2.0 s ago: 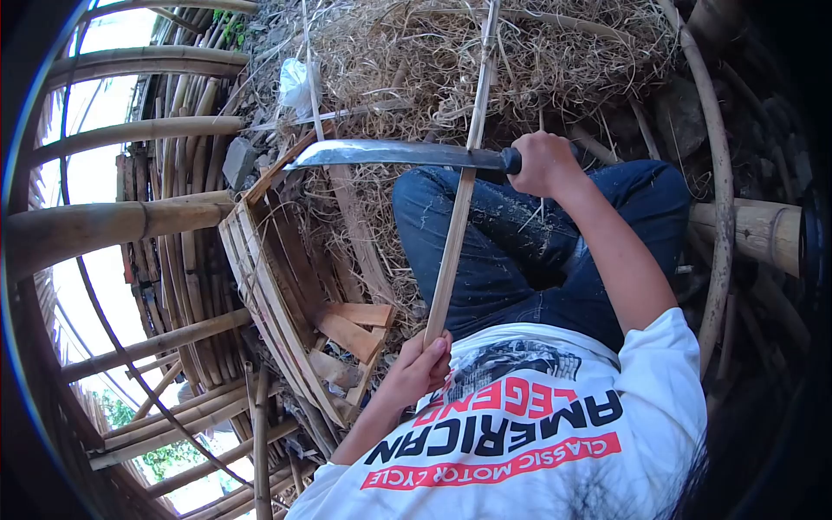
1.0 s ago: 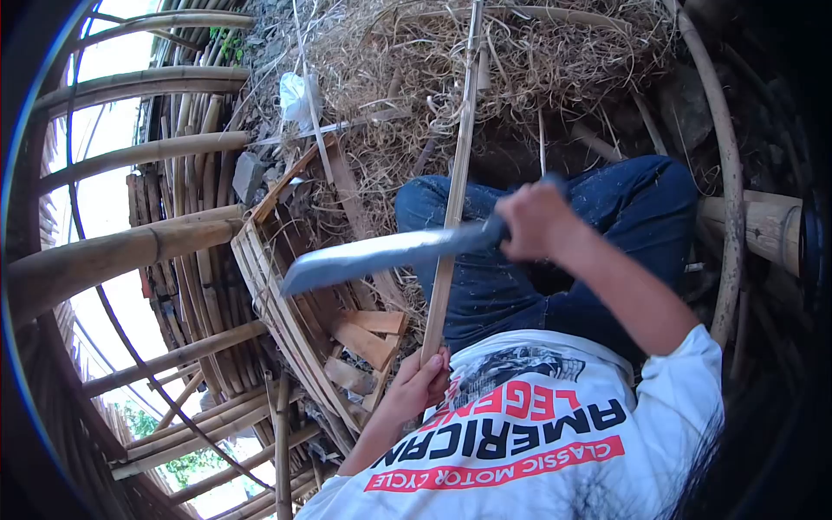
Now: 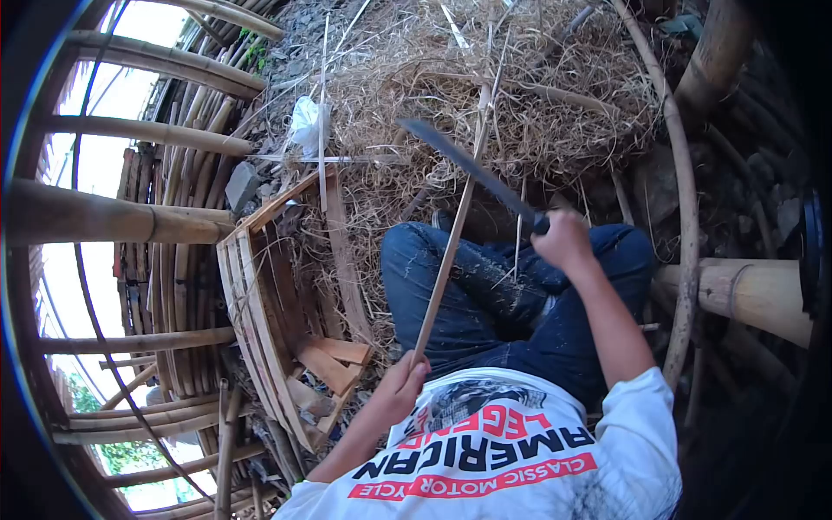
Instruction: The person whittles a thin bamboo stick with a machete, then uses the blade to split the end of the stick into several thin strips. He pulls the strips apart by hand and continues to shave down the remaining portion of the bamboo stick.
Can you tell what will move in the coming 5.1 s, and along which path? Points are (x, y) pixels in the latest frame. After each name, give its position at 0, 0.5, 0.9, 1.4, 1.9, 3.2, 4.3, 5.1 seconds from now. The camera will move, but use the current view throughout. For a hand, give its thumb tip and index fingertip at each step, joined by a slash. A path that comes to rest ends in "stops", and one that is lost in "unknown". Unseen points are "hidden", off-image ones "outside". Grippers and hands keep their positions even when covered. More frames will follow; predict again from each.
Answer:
machete with black handle: (487, 179) (428, 254) (432, 292) (407, 324) (394, 307) (387, 288) (385, 340) (468, 230)
long thin bamboo stick: (467, 198) (454, 219) (440, 250) (430, 264) (402, 272) (440, 236) (453, 235) (459, 243)
left hand: (424, 361)/(426, 368) (416, 371)/(405, 373) (431, 378)/(417, 376) (432, 372)/(446, 377) (402, 372)/(407, 386) (400, 382)/(403, 396) (429, 398)/(415, 391) (425, 412)/(420, 393)
right hand: (536, 227)/(544, 223) (499, 303)/(507, 289) (488, 357)/(501, 341) (450, 374)/(473, 363) (432, 357)/(466, 353) (436, 327)/(470, 320) (456, 371)/(467, 358) (531, 275)/(542, 262)

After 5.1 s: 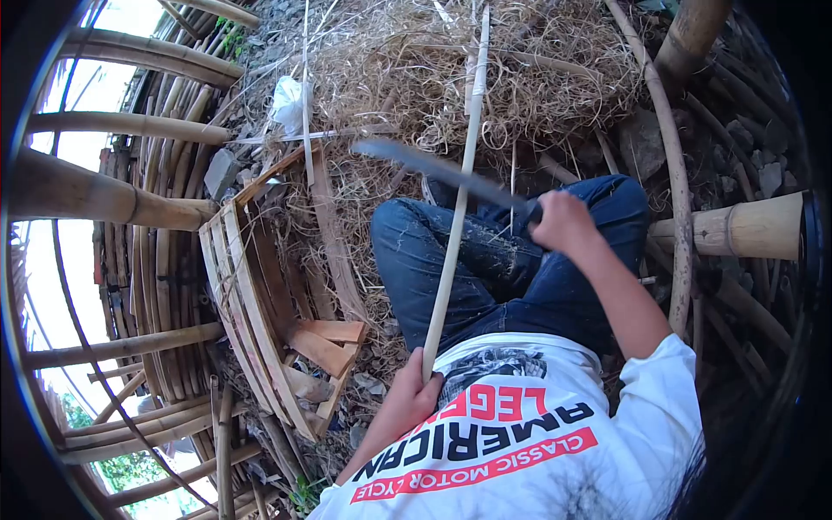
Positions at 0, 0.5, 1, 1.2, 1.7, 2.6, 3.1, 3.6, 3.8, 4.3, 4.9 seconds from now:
machete with black handle: (468, 182) (424, 242) (421, 259) (432, 213) (478, 106) (443, 196) (484, 105) (428, 226) (424, 227) (457, 165) (473, 134)
long thin bamboo stick: (463, 191) (455, 189) (454, 185) (454, 187) (462, 186) (461, 180) (466, 171) (459, 180) (455, 185) stops
left hand: (441, 373)/(433, 354) (448, 360)/(436, 353) (444, 361)/(436, 354) (443, 362)/(434, 355) (443, 367)/(436, 361) (443, 350)/(443, 359) (445, 351)/(445, 356) (448, 350)/(440, 357) (448, 355)/(433, 357) (456, 367)/(442, 355) (458, 366)/(443, 359)
right hand: (535, 222)/(543, 211) (500, 281)/(508, 270) (504, 263)/(508, 251) (511, 227)/(519, 218) (533, 134)/(538, 127) (516, 213)/(521, 198) (543, 140)/(549, 133) (500, 257)/(506, 245) (499, 243)/(506, 232) (522, 188)/(528, 176) (510, 185)/(518, 183)

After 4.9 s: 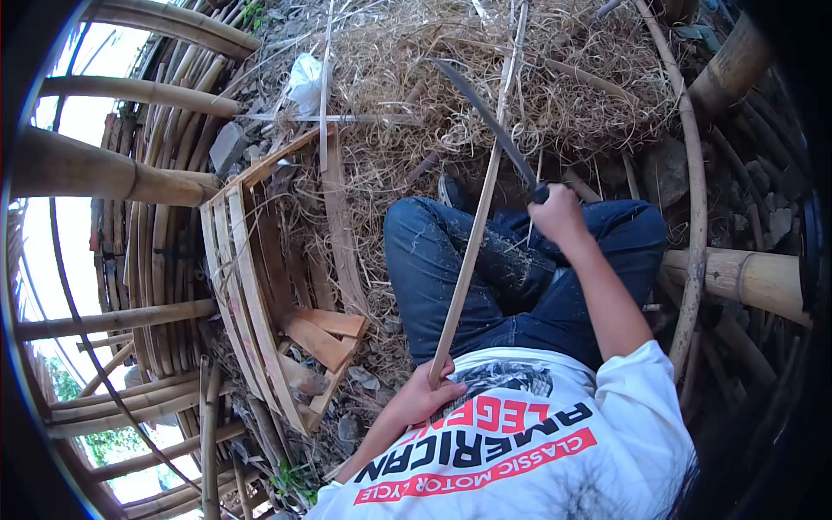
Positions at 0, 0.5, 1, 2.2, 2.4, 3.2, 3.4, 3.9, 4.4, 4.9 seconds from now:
machete with black handle: (504, 140) (427, 325) (432, 323) (491, 234) (479, 236) (448, 258) (460, 218) (467, 201) stops
long thin bamboo stick: (486, 198) (489, 217) (488, 220) (485, 232) (486, 222) (487, 230) (486, 229) (484, 228) stops
left hand: (468, 383)/(453, 374) (479, 380)/(470, 370) (478, 374)/(468, 363) (469, 377)/(463, 365) (466, 373)/(457, 367) (471, 363)/(461, 360) (459, 357)/(457, 361) (453, 351)/(455, 356) stops
right hand: (536, 199)/(543, 198) (505, 340)/(516, 327) (505, 333)/(517, 320) (558, 261)/(570, 255) (550, 276)/(562, 268) (524, 280)/(535, 271) (530, 249)/(539, 240) (536, 228)/(544, 218) (523, 221)/(530, 212) (526, 213)/(535, 203)

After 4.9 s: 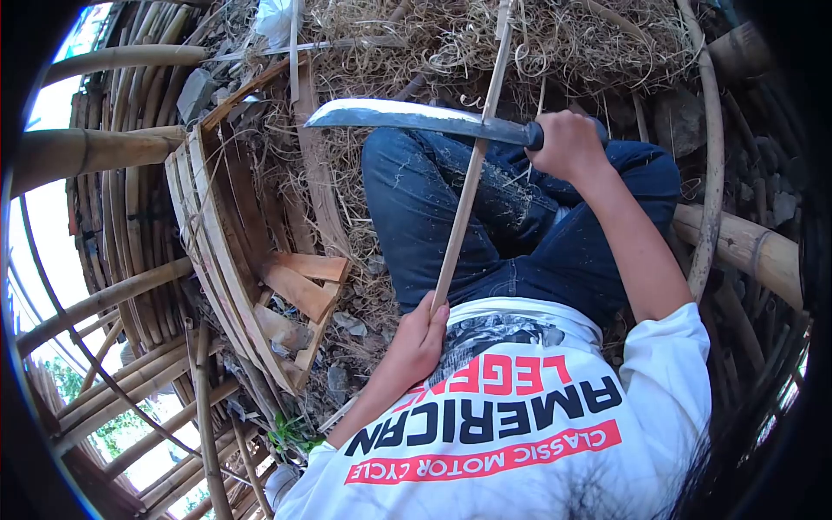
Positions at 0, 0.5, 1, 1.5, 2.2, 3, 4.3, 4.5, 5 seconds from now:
machete with black handle: (455, 122) (470, 90) (478, 68) (516, 34) (454, 147) (539, 65) (601, 146) (592, 152) (592, 152)
long thin bamboo stick: (477, 156) (479, 159) (478, 152) (489, 141) (491, 131) (495, 97) (447, 88) (438, 103) (438, 103)
left hand: (445, 302)/(447, 308) (444, 309)/(445, 315) (445, 311)/(447, 316) (450, 306)/(453, 316) (443, 311)/(435, 309) (436, 310)/(423, 308) (371, 318)/(323, 276) (476, 338)/(432, 245) (545, 457)/(622, 270)
right hand: (532, 142)/(543, 132) (543, 125)/(552, 121) (546, 104)/(554, 100) (543, 82)/(553, 86) (540, 175)/(549, 167) (540, 124)/(545, 136) (584, 209)/(589, 186) (597, 258)/(609, 193) (515, 428)/(514, 245)

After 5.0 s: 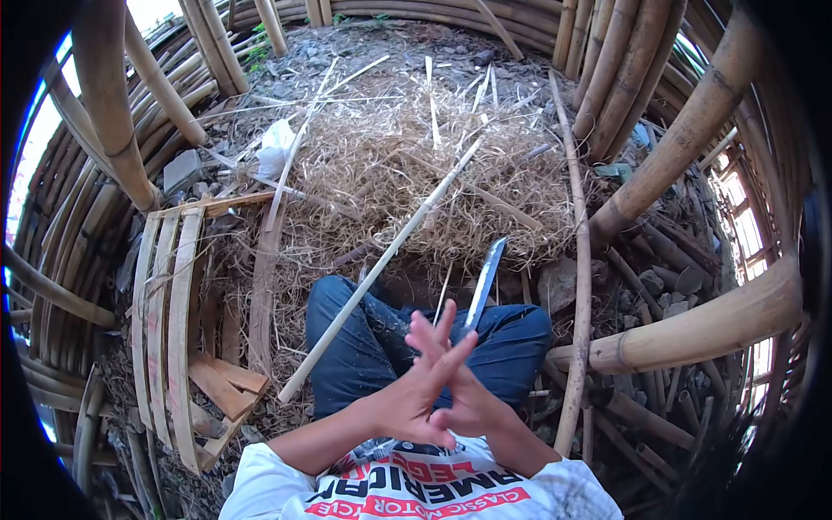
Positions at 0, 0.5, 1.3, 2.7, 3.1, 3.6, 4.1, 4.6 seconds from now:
machete with black handle: (476, 309) (476, 309) (476, 309) (476, 309) (476, 309) (475, 310) (478, 305) (489, 320)
long thin bamboo stick: (381, 264) (381, 264) (381, 264) (381, 264) (381, 264) (381, 264) (388, 263) (414, 269)
left hand: (452, 453)/(469, 327) (364, 514)/(459, 471) (360, 500)/(456, 479) (426, 353)/(430, 363) (375, 335)/(361, 288) (347, 365)/(337, 321) (316, 358)/(307, 354) (375, 399)/(360, 393)
right hand: (425, 421)/(418, 324) (454, 507)/(359, 435) (457, 507)/(376, 460) (386, 445)/(402, 415) (422, 363)/(434, 321) (437, 367)/(448, 359) (449, 336)/(452, 342) (481, 380)/(472, 359)

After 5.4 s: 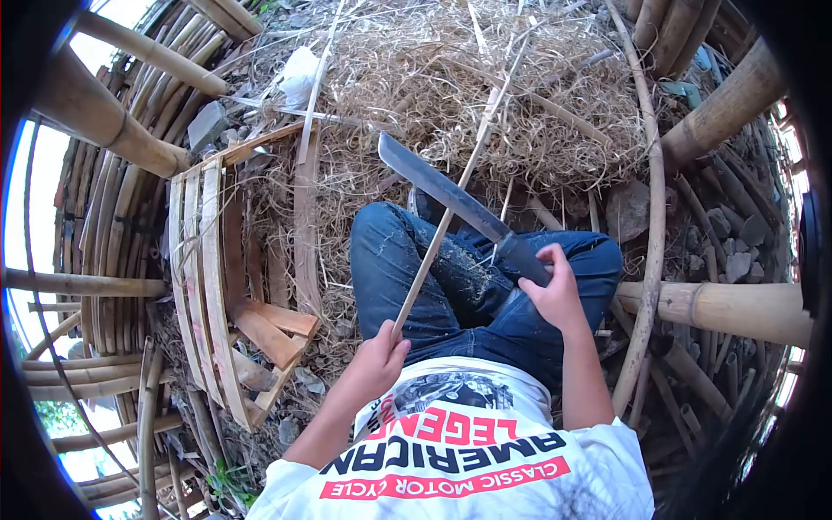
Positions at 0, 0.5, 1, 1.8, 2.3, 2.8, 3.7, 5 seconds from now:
machete with black handle: (472, 212) (495, 163) (476, 197) (473, 192) (446, 222) (451, 223) (455, 225) (446, 292)
long thin bamboo stick: (460, 190) (468, 202) (461, 191) (433, 193) (420, 215) (427, 209) (419, 219) (414, 290)
left hand: (407, 337)/(398, 337) (415, 352)/(401, 354) (407, 336)/(397, 338) (409, 337)/(392, 335) (405, 339)/(390, 336) (401, 333)/(389, 330) (407, 338)/(393, 331) (392, 349)/(377, 342)
right hand: (521, 278)/(535, 252) (518, 212)/(524, 183) (516, 252)/(515, 219) (515, 249)/(517, 217) (505, 281)/(506, 247) (506, 283)/(510, 248) (511, 283)/(514, 250) (493, 321)/(497, 285)

